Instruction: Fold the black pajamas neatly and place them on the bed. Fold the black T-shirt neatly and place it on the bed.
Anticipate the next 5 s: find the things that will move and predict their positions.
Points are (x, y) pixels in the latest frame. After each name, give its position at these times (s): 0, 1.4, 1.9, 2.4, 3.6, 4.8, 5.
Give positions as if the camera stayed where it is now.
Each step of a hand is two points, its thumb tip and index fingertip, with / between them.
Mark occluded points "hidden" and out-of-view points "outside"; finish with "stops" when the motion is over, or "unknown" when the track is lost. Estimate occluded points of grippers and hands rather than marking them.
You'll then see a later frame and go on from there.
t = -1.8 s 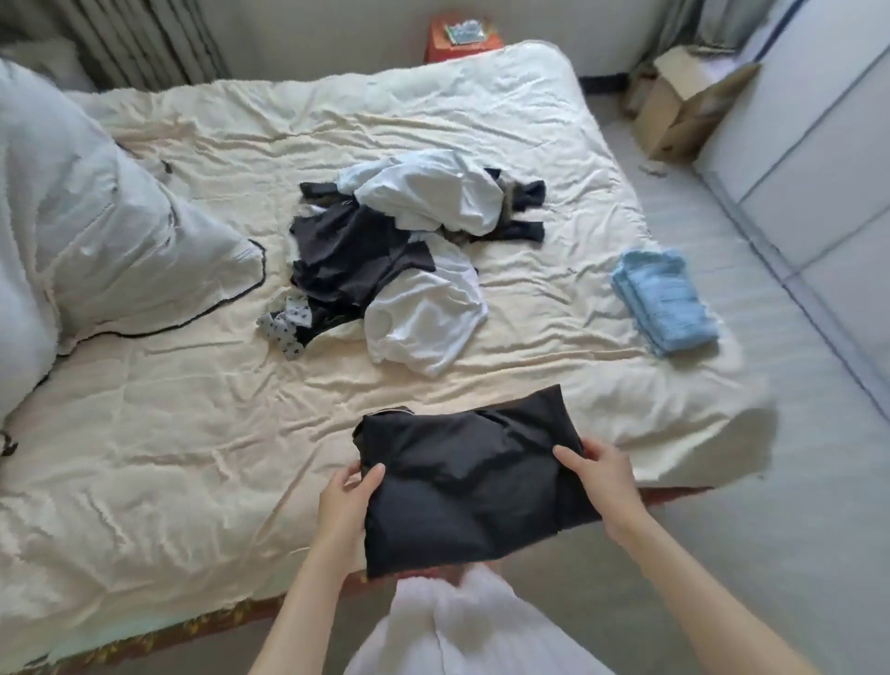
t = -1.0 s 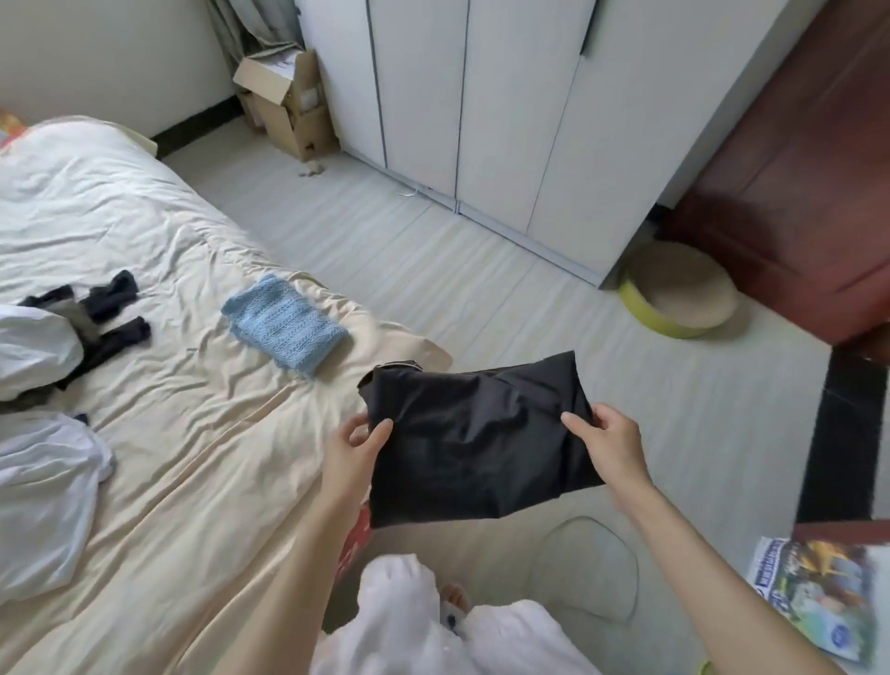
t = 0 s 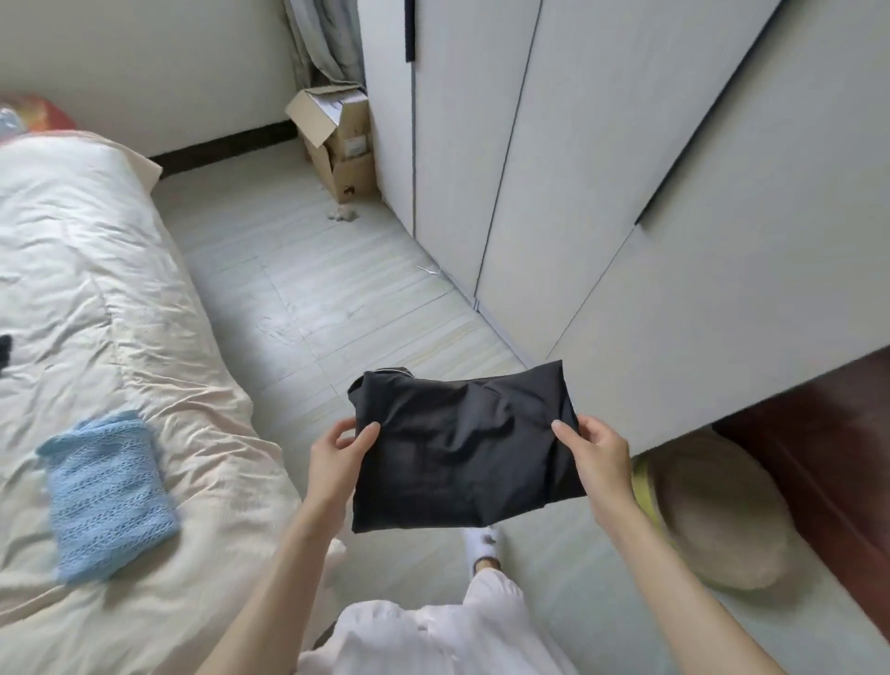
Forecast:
black pajamas with white piping: (464, 450) (137, 311) (89, 357) (99, 365) (70, 389) stops
left hand: (377, 422)/(373, 419) (101, 362)/(91, 363) (68, 399)/(60, 424) (101, 374)/(67, 396) outside unknown
right hand: (552, 423)/(557, 439) (87, 244)/(88, 245) (44, 301)/(48, 303) (81, 343)/(45, 349) outside unknown

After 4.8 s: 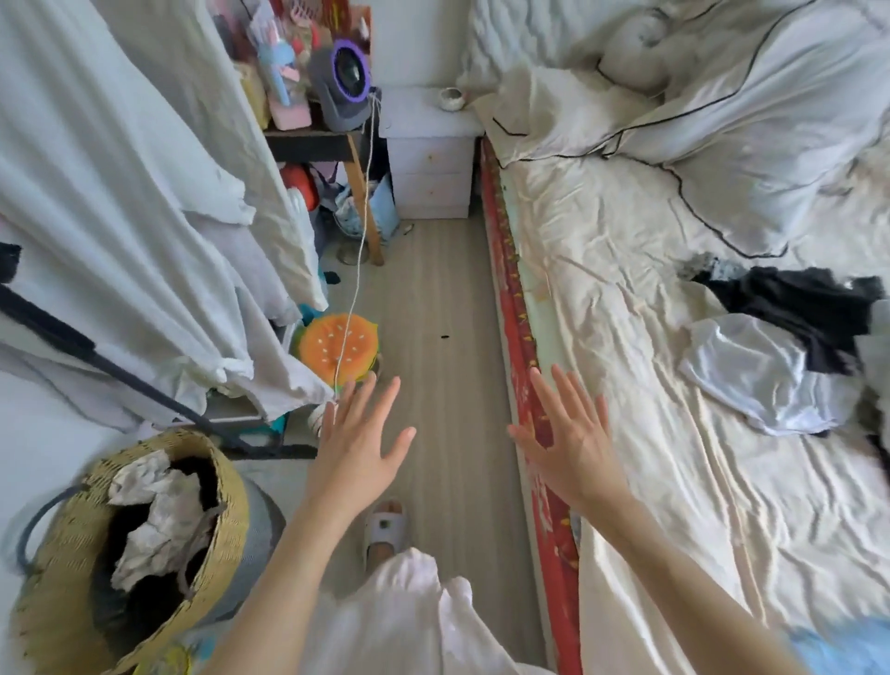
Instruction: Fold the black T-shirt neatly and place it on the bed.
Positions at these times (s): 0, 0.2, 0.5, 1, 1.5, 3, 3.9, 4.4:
black T-shirt with butterfly print: (809, 309) (809, 309) (809, 309) (809, 309) (809, 309) (791, 207) (649, 77) (653, 82)
left hand: (409, 423)/(393, 372) (422, 352)/(418, 308) (459, 285)/(469, 254) (571, 262)/(583, 245) (632, 294)/(650, 281) (710, 213)/(741, 191) outside outside
right hand: (512, 420)/(536, 361) (512, 351)/(544, 310) (535, 299)/(571, 274) (645, 284)/(683, 278) (757, 310)/(767, 310) (729, 211)/(727, 210) (676, 71)/(677, 72) (710, 24)/(710, 23)

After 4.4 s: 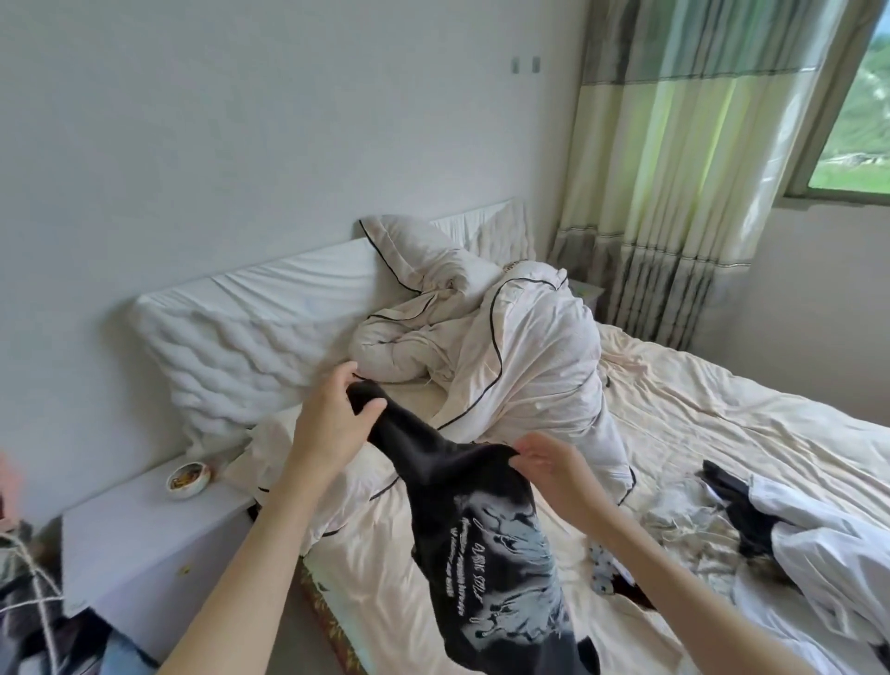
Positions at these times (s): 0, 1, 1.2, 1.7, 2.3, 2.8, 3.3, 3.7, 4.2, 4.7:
black T-shirt with butterfly print: (487, 543) (442, 499) (446, 504) (432, 560) (513, 622) (492, 562) (523, 665) outside (532, 635) (496, 484)
left hand: (379, 396)/(359, 363) (422, 373)/(431, 368) (408, 392)/(418, 386) (346, 446)/(345, 465) (488, 526)/(478, 519) (462, 562)/(463, 548) (493, 671)/(499, 663) (505, 597)/(497, 569) (482, 548)/(481, 553) (432, 392)/(435, 394)
right hand: (513, 461)/(510, 455) (479, 522)/(472, 503) (466, 518)/(462, 492) (481, 508)/(479, 502) (515, 532)/(508, 521) (538, 530)/(538, 524) (572, 658)/(567, 641) (570, 634)/(576, 624) (583, 590)/(601, 593) (593, 390)/(597, 387)

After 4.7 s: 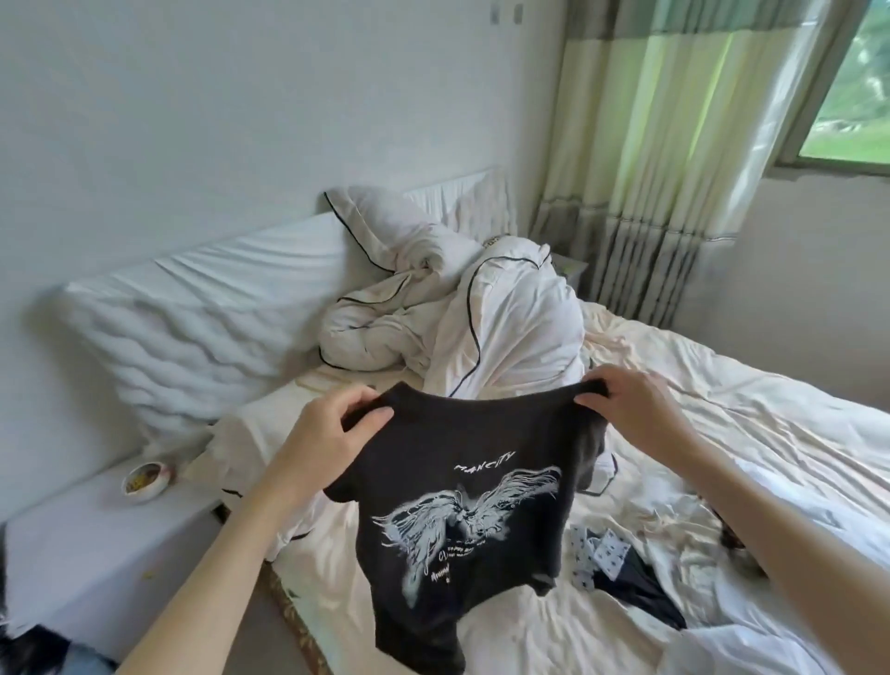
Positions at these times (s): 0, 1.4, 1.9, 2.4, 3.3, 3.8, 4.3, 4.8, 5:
black T-shirt with butterfly print: (466, 508) (531, 459) (468, 433) (498, 454) outside outside (445, 584) (455, 552) (454, 553)
left hand: (387, 410)/(390, 413) (513, 288)/(513, 293) (355, 229)/(338, 226) (315, 286)/(330, 302) (231, 583)/(235, 597) outside (353, 458)/(345, 459) (397, 450)/(390, 451) (401, 458)/(392, 458)
right hand: (577, 396)/(581, 392) (530, 315)/(532, 293) (593, 344)/(587, 353) (629, 279)/(630, 296) (707, 523)/(735, 550) (738, 584)/(754, 584) (525, 429)/(531, 433) (511, 440)/(515, 444) (508, 449)/(510, 454)

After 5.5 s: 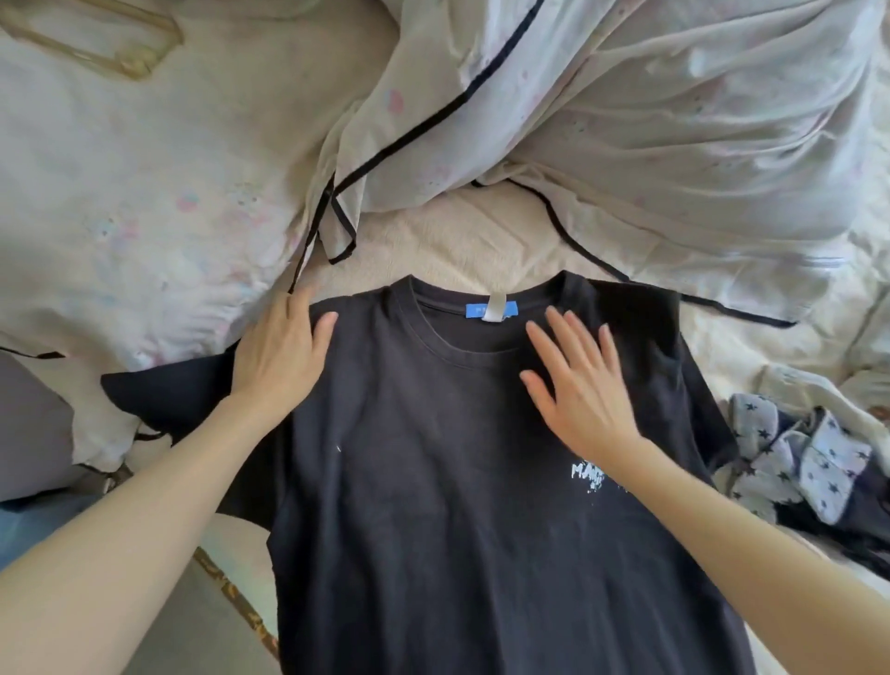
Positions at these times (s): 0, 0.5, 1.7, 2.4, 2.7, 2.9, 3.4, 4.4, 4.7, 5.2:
black T-shirt with butterfly print: (480, 494) (483, 535) (412, 569) (396, 616) (417, 606) (441, 577) (407, 551) (482, 572) (499, 587) (519, 538)
left hand: (328, 314)/(305, 285) (215, 411)/(221, 377) (137, 450)/(142, 437) (249, 485)/(269, 448) (257, 492)/(255, 465) (275, 497)/(275, 480) (265, 506)/(275, 496) (368, 525)/(366, 465) (459, 556)/(457, 484) (544, 521)/(543, 435)
right hand: (530, 371)/(537, 327) (433, 445)/(444, 387) (288, 525)/(302, 460) (402, 556)/(431, 496) (470, 532)/(491, 495) (370, 415)/(401, 371) (286, 332)/(306, 347) (470, 492)/(468, 434) (632, 522)/(636, 482) (685, 420)/(709, 411)

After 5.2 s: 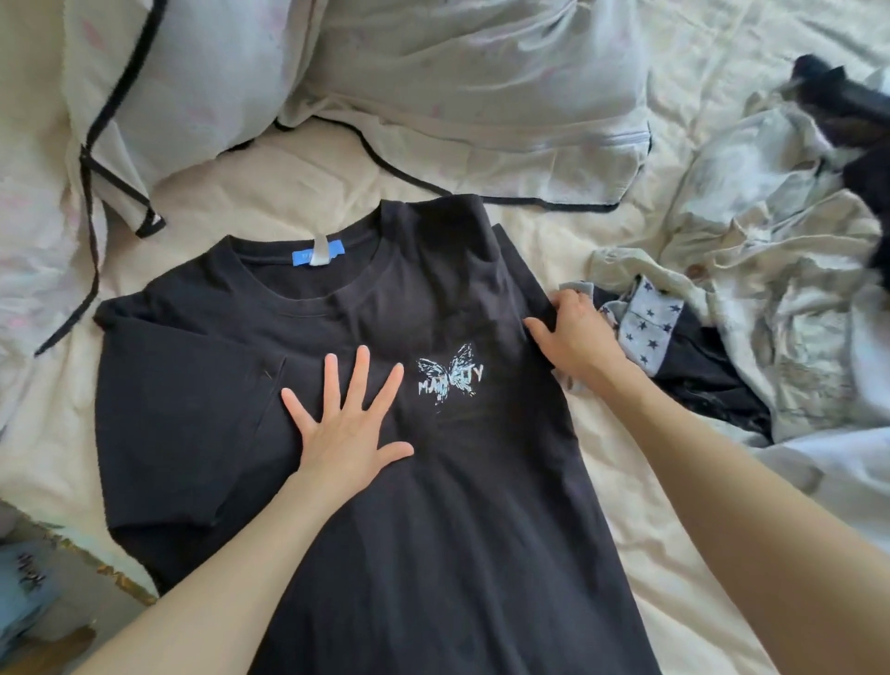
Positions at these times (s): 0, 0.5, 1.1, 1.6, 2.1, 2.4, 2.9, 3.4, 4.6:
black T-shirt with butterfly print: (375, 459) (377, 455) (393, 472) (396, 435) (397, 430) (393, 437) (396, 451) (381, 478) (359, 529)
left hand: (413, 441)/(390, 360) (416, 436)/(391, 356) (331, 330)/(342, 315) (482, 215)/(481, 227) (456, 259)/(431, 260) (446, 270)/(415, 256) (431, 337)/(428, 290) (413, 544)/(403, 486) (194, 574)/(159, 550)
right hand: (526, 317)/(553, 305) (670, 282)/(667, 292) (512, 416)/(507, 417) (544, 362)/(539, 372) (508, 396)/(515, 415) (485, 403)/(499, 416) (463, 356)/(475, 314) (487, 538)/(496, 485) (400, 661)/(405, 596)

